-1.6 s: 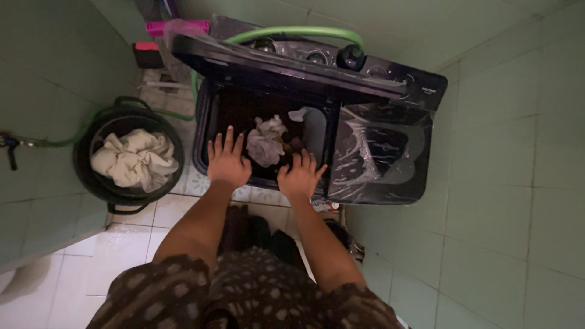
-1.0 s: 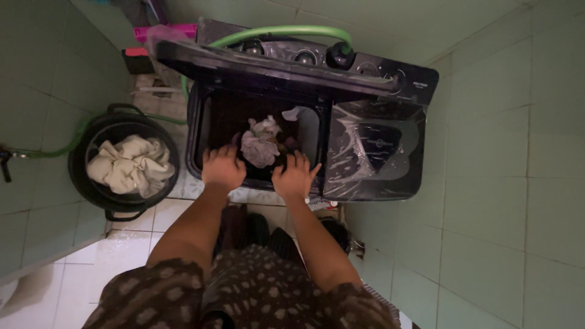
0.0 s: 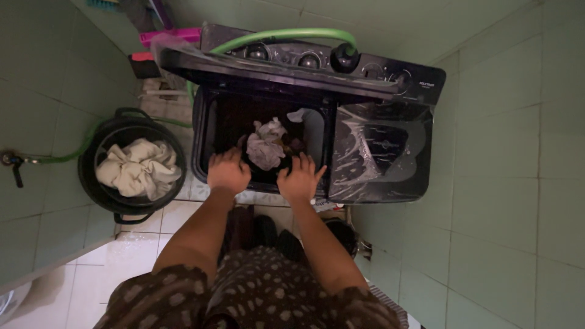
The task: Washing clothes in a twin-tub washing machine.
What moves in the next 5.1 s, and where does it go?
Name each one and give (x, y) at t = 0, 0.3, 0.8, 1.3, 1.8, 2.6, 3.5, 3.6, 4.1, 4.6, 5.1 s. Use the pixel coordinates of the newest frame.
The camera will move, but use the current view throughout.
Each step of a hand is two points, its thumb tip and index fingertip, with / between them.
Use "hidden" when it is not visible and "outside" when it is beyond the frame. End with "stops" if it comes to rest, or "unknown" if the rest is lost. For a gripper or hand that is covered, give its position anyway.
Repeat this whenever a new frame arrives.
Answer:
left hand: (243, 163)/(239, 148) (243, 164)/(239, 148) (243, 164)/(240, 152) (244, 166)/(241, 156) stops

